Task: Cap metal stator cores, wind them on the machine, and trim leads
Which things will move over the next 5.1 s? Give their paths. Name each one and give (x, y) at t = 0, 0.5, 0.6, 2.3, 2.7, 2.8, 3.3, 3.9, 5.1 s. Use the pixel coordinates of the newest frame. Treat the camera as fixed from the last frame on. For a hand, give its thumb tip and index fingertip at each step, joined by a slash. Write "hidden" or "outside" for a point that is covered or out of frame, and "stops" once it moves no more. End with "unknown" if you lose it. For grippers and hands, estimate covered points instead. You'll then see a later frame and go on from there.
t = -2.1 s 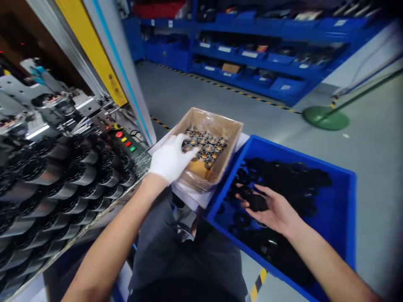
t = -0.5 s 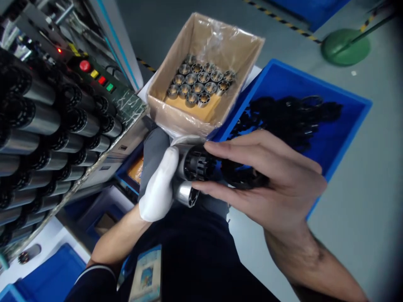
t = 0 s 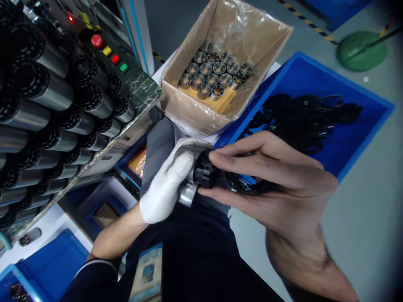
metal stator core: (190, 164) (181, 163) (185, 162) (157, 162) (182, 170) (185, 171) (190, 175) (186, 178) (185, 164)
metal stator core: (186, 194) (191, 197) (192, 197) (183, 196) (188, 191) (188, 191) (190, 198) (191, 203) (191, 188)
handful of black plastic caps: (244, 180) (233, 180) (230, 183) (212, 199) (239, 181) (246, 176) (276, 156) (228, 190) (207, 194)
left hand: (194, 147)/(215, 144) (208, 175)/(199, 155) (218, 181)/(199, 156) (137, 147)/(159, 145) unknown
right hand: (198, 185)/(206, 156) (196, 183)/(197, 153) (197, 184)/(198, 151) (180, 215)/(186, 182) (239, 143)/(240, 144) (242, 141)/(239, 139) (245, 153)/(259, 124) (198, 194)/(204, 168) (194, 195)/(204, 197)

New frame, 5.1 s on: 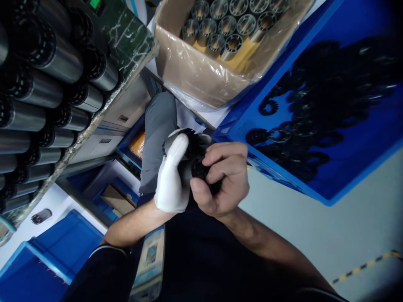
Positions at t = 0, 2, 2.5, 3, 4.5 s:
metal stator core: (184, 143) hidden outside hidden hidden
left hand: (184, 132)/(195, 136) outside outside unknown

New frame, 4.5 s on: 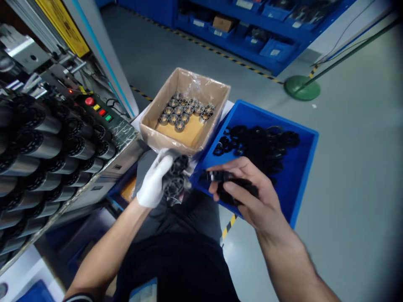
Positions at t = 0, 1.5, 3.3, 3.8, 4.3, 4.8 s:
metal stator core: (178, 165) (158, 205) hidden (150, 191) (145, 206) (162, 204)
metal stator core: (174, 188) (158, 230) hidden (161, 210) (156, 223) (165, 224)
handful of black plastic caps: (233, 187) (183, 219) (174, 219) (178, 218) (169, 225) (201, 196)
left hand: (173, 162)/(179, 158) (152, 196)/(170, 192) unknown
right hand: (222, 179)/(222, 169) (162, 223)/(158, 197) (161, 233)/(153, 215) (155, 227)/(159, 200) (147, 236)/(156, 211) (210, 173)/(208, 167)

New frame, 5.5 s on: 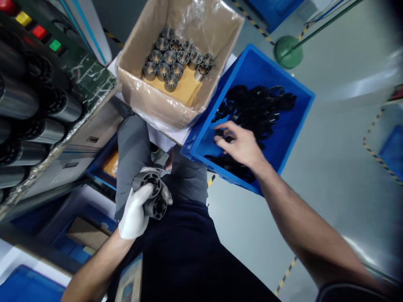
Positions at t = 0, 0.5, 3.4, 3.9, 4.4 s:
metal stator core: (147, 183) (158, 185) hidden hidden hidden
metal stator core: (156, 206) (165, 214) hidden hidden outside
handful of black plastic caps: (225, 136) (205, 194) hidden hidden hidden
left hand: (155, 182)/(160, 177) (143, 177)/(163, 171) unknown
right hand: (213, 138)/(213, 132) (167, 204)/(177, 186) unknown

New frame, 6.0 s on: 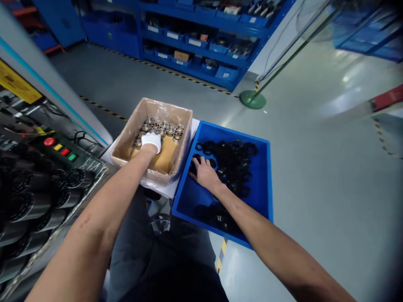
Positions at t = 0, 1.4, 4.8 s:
handful of black plastic caps: (196, 166) (167, 278) (159, 272)
left hand: (170, 141)/(165, 136) (143, 267)/(145, 228) unknown
right hand: (187, 171)/(190, 159) (144, 297)/(130, 268) (135, 290)/(129, 268)

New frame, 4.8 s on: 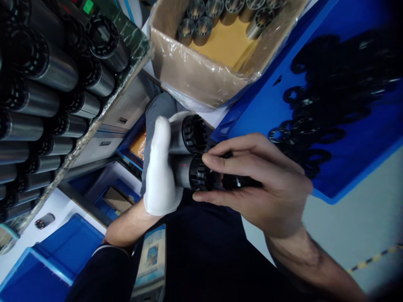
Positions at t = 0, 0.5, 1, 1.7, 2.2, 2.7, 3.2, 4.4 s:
metal stator core: hidden (178, 133) (164, 149) (144, 250) outside outside outside outside
metal stator core: hidden (200, 163) (180, 176) (168, 293) outside outside outside outside
handful of black plastic caps: (239, 178) (242, 180) (221, 185) outside hidden outside (11, 280) hidden
right hand: (190, 188)/(195, 166) (196, 176)/(211, 152) (185, 179)/(182, 166) (157, 299)/outside unknown

